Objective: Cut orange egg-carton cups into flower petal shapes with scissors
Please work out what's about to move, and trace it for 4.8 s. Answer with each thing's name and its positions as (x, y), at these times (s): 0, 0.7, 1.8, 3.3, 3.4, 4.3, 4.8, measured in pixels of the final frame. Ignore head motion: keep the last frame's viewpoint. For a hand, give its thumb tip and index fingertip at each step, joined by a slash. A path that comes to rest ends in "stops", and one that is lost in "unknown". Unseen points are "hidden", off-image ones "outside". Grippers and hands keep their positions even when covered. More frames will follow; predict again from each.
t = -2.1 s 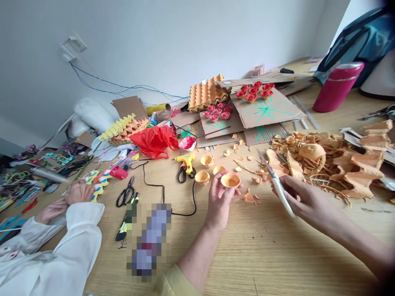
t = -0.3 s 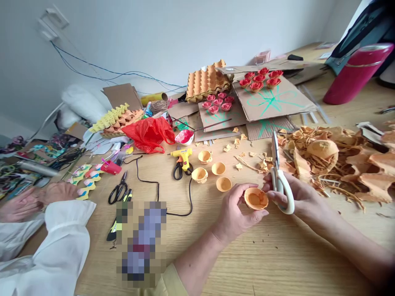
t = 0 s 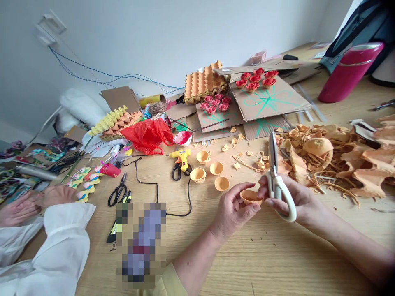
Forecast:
white-handled scissors: (275, 176) (288, 171) (280, 176) (262, 201) stops
orange egg-carton cup: (251, 197) (248, 190) (252, 194) (240, 186) (240, 186) (237, 185) (235, 185)
left hand: (262, 209)/(256, 187) (249, 198)/(241, 183) (256, 204)/(248, 186) (239, 191)/(238, 180) (239, 191)/(238, 179) (238, 192)/(236, 176) (237, 193)/(234, 175)
right hand: (267, 204)/(265, 192) (270, 195)/(268, 183) (264, 201)/(266, 186) (261, 212)/(263, 204) (262, 212)/(266, 207) (264, 216)/(270, 214) (264, 214)/(269, 213)

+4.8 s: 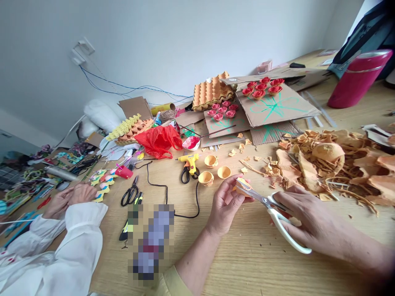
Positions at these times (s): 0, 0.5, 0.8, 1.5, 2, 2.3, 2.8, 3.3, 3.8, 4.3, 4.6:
right hand: (273, 218)/(278, 218) (270, 217)/(278, 216) (273, 220)/(281, 218) (272, 218)/(280, 219) (271, 219)/(281, 218) (272, 220)/(280, 219) (272, 216)/(280, 216) (272, 217)/(282, 217) (272, 218)/(285, 222) (271, 216)/(280, 217) (271, 219)/(283, 223)

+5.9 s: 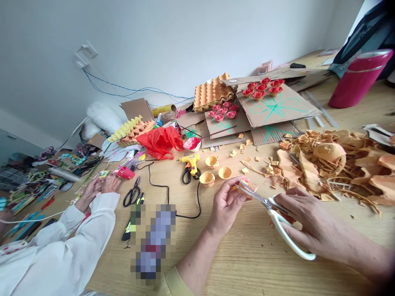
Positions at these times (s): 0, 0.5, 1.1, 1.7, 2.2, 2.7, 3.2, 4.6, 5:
white-handled scissors: (272, 209) (272, 208) (272, 208) (272, 207) (271, 206) (275, 199) (307, 170) (307, 178) (286, 194)
orange egg-carton cup: (247, 188) (245, 187) (246, 187) (240, 184) (246, 189) (246, 187) (250, 192) (245, 196) (248, 198)
left hand: (246, 195)/(244, 180) (240, 192)/(242, 179) (245, 194)/(243, 179) (243, 193)/(238, 177) (250, 197)/(243, 183) (248, 195)/(240, 179) (248, 198)/(247, 181) (251, 208)/(248, 188) (259, 215)/(253, 191)
right hand: (273, 220)/(287, 224) (274, 219)/(284, 221) (273, 221)/(285, 222) (274, 218)/(286, 222) (272, 217)/(285, 217) (273, 205)/(285, 211) (315, 172)/(290, 184) (319, 174)/(299, 200) (293, 189)/(287, 219)

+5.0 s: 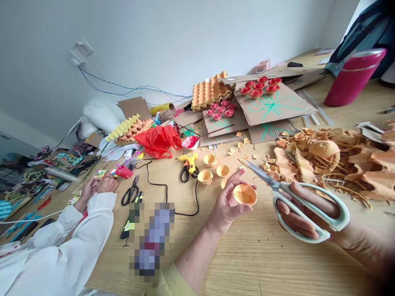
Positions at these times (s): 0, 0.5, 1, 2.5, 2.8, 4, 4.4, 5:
white-handled scissors: (281, 191) (297, 176) (283, 177) (291, 174) (287, 177) hidden (284, 175) (288, 174)
orange egg-carton cup: (245, 195) (251, 197) (248, 192) (247, 190) (244, 188) (216, 192) stops
left hand: (255, 211)/(249, 188) (262, 213)/(255, 188) (254, 202)/(248, 182) (246, 194)/(246, 182) (233, 186)/(244, 181) (220, 201)/(215, 187) (220, 203)/(213, 185) (204, 191)/(208, 189)
right hand: (288, 186)/(283, 215) (310, 177)/(288, 196) (277, 198)/(272, 188) (278, 192)/(281, 188) (275, 194)/(278, 190) unknown

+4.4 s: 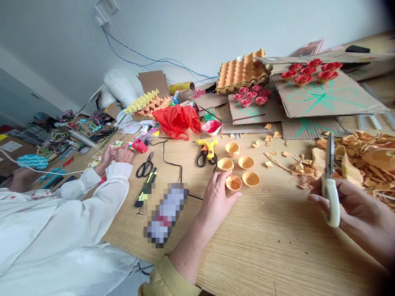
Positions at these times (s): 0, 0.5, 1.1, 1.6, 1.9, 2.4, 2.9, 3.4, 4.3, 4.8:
white-handled scissors: (330, 179) (335, 179) (335, 186) (344, 189) (346, 190) (337, 190) (331, 190) (339, 188) (334, 190) (333, 191)
orange egg-carton cup: (233, 183) (235, 185) (235, 185) (235, 185) (235, 185) (235, 185) (235, 188) (281, 206) (289, 207) (287, 206)
orange egg-carton cup: (246, 163) (246, 163) (246, 163) (247, 160) (243, 167) (236, 182) (236, 183) (278, 200) (291, 202) (289, 201)
left hand: (238, 194)/(233, 175) (226, 179)/(230, 178) (247, 171)/(250, 168) (250, 166)/(252, 160) (247, 172)/(254, 160) (237, 188)/(240, 176) (237, 193)/(243, 178) (285, 208)/(283, 193) (300, 219)/(297, 192) (297, 213)/(293, 193)
right hand: (311, 199)/(312, 192) (316, 199)/(315, 191) (325, 206)/(321, 205) (335, 207)/(330, 208) (341, 208)/(333, 210) (330, 206)/(323, 207) (324, 208)/(319, 210) (315, 211)/(310, 197) (308, 215)/(307, 194) (309, 215)/(307, 195)

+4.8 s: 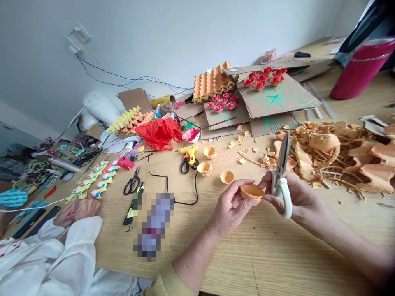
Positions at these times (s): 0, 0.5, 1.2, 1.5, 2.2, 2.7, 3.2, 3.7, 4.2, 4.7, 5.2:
white-handled scissors: (281, 176) (270, 181) (263, 186) (263, 185) (265, 186) (267, 188) (292, 172) (281, 176) (279, 175) (279, 174) (270, 179)
orange egg-carton cup: (252, 196) (254, 203) (254, 209) (255, 209) (254, 208) (253, 206) (252, 197) (252, 195) (244, 194) (248, 196) (253, 197)
orange egg-carton cup: (252, 191) (254, 198) (253, 203) (254, 203) (253, 202) (252, 199) (252, 193) (251, 191) (250, 194) (247, 189) (252, 192)
left hand: (256, 200)/(255, 184) (246, 193)/(249, 191) (244, 198)/(247, 203) (248, 201)/(248, 203) (242, 195)/(246, 197) (238, 190)/(237, 197) (258, 208)/(248, 181) (257, 206)/(248, 182) (260, 207)/(249, 186) (240, 187)/(245, 181) (251, 197)/(251, 184)
right hand: (266, 200)/(265, 184) (261, 204)/(260, 195) (258, 208)/(258, 203) (258, 207)/(259, 202) (259, 207)/(258, 200) (261, 207)/(261, 200) (269, 198)/(268, 181) (262, 202)/(262, 184) (263, 196)/(262, 185) (263, 199)/(262, 183) (256, 205)/(259, 189)

